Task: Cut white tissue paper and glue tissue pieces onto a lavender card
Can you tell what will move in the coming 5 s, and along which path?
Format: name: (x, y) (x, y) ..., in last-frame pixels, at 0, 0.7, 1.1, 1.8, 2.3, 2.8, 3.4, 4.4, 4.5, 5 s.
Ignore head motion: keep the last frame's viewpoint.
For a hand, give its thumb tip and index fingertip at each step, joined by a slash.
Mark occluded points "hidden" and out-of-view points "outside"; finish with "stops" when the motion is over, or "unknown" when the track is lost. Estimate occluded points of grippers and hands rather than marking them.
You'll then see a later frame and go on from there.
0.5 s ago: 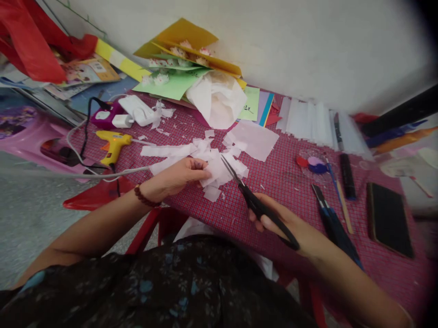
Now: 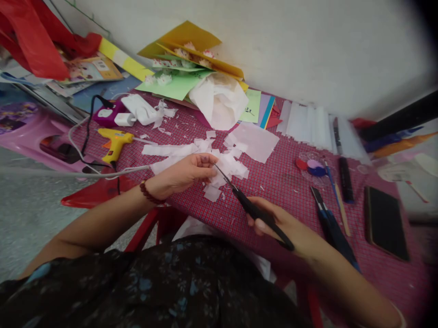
black-handled scissors: (248, 205) (257, 197) (257, 201) (252, 202) (248, 203) (254, 199) (259, 196) (254, 199) (255, 199) (257, 208)
white tissue strip: (217, 168) (225, 164) hidden hidden hidden hidden hidden hidden hidden hidden
white tissue strip: (166, 150) (166, 150) (174, 145) (162, 141) (197, 161) (213, 172) (215, 173) (213, 181) (215, 179) (217, 172)
left hand: (218, 173)/(217, 164) (223, 167)/(227, 159) (179, 148)/(182, 148) (169, 136)/(168, 137) (212, 154)/(216, 141) (228, 167)/(233, 147) (221, 174)/(216, 172) (227, 174)/(219, 173) (223, 176)/(214, 175) (221, 166)/(221, 159)
right hand: (249, 220)/(237, 206) (267, 213)/(251, 211) (266, 215)/(256, 222) unknown

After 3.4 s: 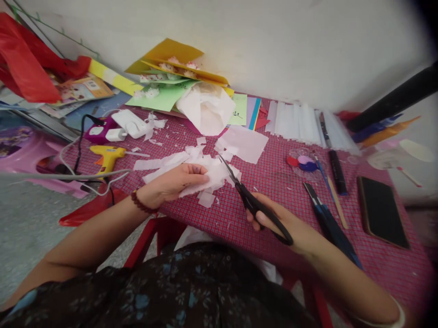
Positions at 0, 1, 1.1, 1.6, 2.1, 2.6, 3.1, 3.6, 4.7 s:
black-handled scissors: (248, 199) (244, 202) (245, 201) (248, 211) (245, 207) (252, 202) (245, 210) (253, 205) hidden
white tissue strip: (204, 179) (201, 188) (204, 186) (204, 179) (209, 183) (213, 172) (213, 179) hidden hidden
white tissue strip: (153, 164) (153, 164) (153, 164) (153, 164) (153, 164) (153, 164) (153, 164) (153, 164) (188, 169)
left hand: (211, 180)/(206, 178) (216, 179)/(209, 180) (213, 182)/(205, 182) (210, 172)/(210, 165) (216, 179)/(221, 164) (212, 175)/(207, 179) (219, 182)/(213, 188) (206, 177)/(212, 170) (194, 166)/(189, 163)
right hand: (251, 211)/(242, 206) (245, 217)/(236, 206) (247, 215)/(238, 206) (251, 228)/(238, 215) (246, 220)/(235, 208) (256, 220)/(242, 207) (248, 226)/(239, 219) (260, 216)/(248, 219) unknown

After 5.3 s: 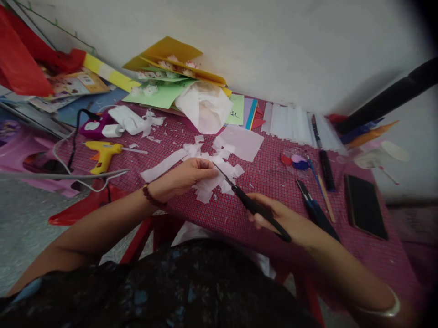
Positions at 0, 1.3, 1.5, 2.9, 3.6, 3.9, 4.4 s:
white tissue strip: (207, 183) (209, 173) (208, 177) (206, 182) (212, 171) (211, 163) (213, 167)
left hand: (222, 174)/(212, 177) (217, 164)/(210, 167) (217, 170)/(211, 165) (220, 173)/(213, 177) (209, 173)/(203, 173) (210, 167)/(205, 167) (212, 171)/(209, 172)
right hand: (249, 217)/(238, 205) (254, 221)/(244, 213) (250, 219)/(240, 211) (258, 220)/(250, 218) (259, 207)/(249, 206) (260, 219)/(250, 218) (255, 217)/(245, 216)

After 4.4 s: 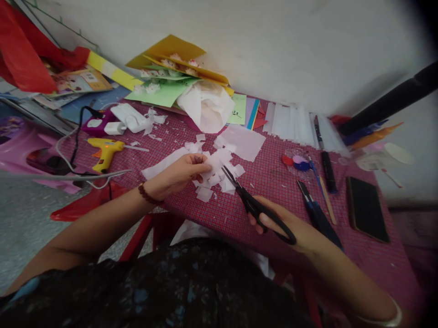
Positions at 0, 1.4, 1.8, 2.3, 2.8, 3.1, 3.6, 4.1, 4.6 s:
black-handled scissors: (250, 203) (252, 199) (254, 205) (245, 202) (249, 197) (249, 201) (250, 202) (242, 209) (241, 209)
white tissue strip: (214, 166) (220, 172) (214, 162) (217, 170) hidden hidden hidden hidden hidden
white tissue strip: (164, 164) (164, 164) (164, 164) (164, 164) (164, 164) (164, 164) (171, 147) (191, 183) (199, 187)
left hand: (213, 171)/(209, 171) (217, 177)/(213, 176) (213, 164)/(208, 163) (220, 174)/(213, 178) (206, 153)/(209, 153) (177, 154)/(179, 151) (172, 152)/(171, 158) (205, 175)/(203, 177) (214, 180)/(206, 187)
right hand: (255, 217)/(245, 216) (255, 212)/(243, 203) (258, 220)/(245, 211) (247, 216)/(237, 205) (262, 213)/(248, 215) (262, 216)/(248, 216) (257, 218)/(245, 214) (246, 229)/(230, 207) (244, 228)/(228, 206)

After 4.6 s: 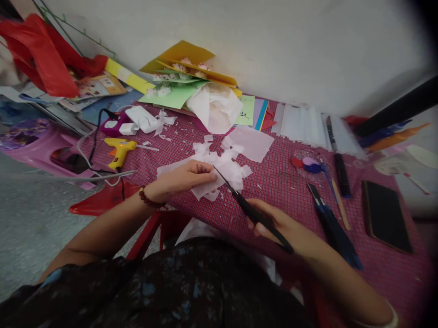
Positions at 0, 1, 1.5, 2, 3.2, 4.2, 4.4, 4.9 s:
black-handled scissors: (248, 209) (260, 208) (253, 208) (254, 205) (250, 211) (252, 212) (251, 211) (251, 207)
white tissue strip: (207, 184) (213, 160) (214, 180) (214, 182) (215, 184) (219, 177) (219, 176) (222, 172)
left hand: (221, 179)/(213, 186) (213, 162)/(207, 163) (224, 174)/(219, 178) (217, 181)/(210, 181) (216, 187)/(212, 179) (219, 181)/(212, 183) (220, 182)/(215, 183) (220, 183)/(216, 183)
right hand: (251, 227)/(235, 205) (266, 233)/(248, 205) (248, 226)/(239, 201) (251, 223)/(244, 200) (249, 231)/(239, 203) (250, 235)/(240, 202) (247, 230)/(238, 202) (247, 222)/(240, 201)

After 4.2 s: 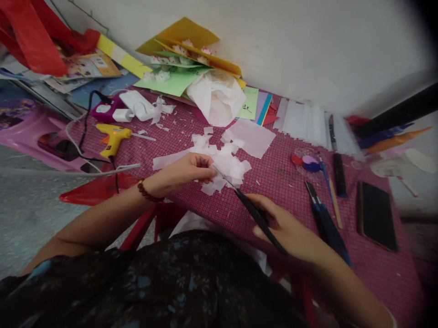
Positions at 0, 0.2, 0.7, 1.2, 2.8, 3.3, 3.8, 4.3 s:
black-handled scissors: (250, 208) (249, 207) (249, 203) (258, 183) (314, 170) (310, 168) (255, 195) (236, 209)
white tissue strip: (170, 159) (170, 159) (170, 159) (187, 156) (232, 171) (231, 161) (230, 148) (227, 132)
left hand: (218, 175)/(211, 177) (219, 177)/(214, 177) (218, 177)/(215, 178) (199, 150)/(205, 138) (239, 169)/(239, 167) unknown
right hand: (247, 231)/(238, 197) (244, 226)/(236, 197) (244, 217)/(238, 196) (279, 204)/(245, 198) (269, 202)/(257, 185) (275, 186)/(275, 163) (264, 205)/(256, 180) (251, 210)/(242, 198)

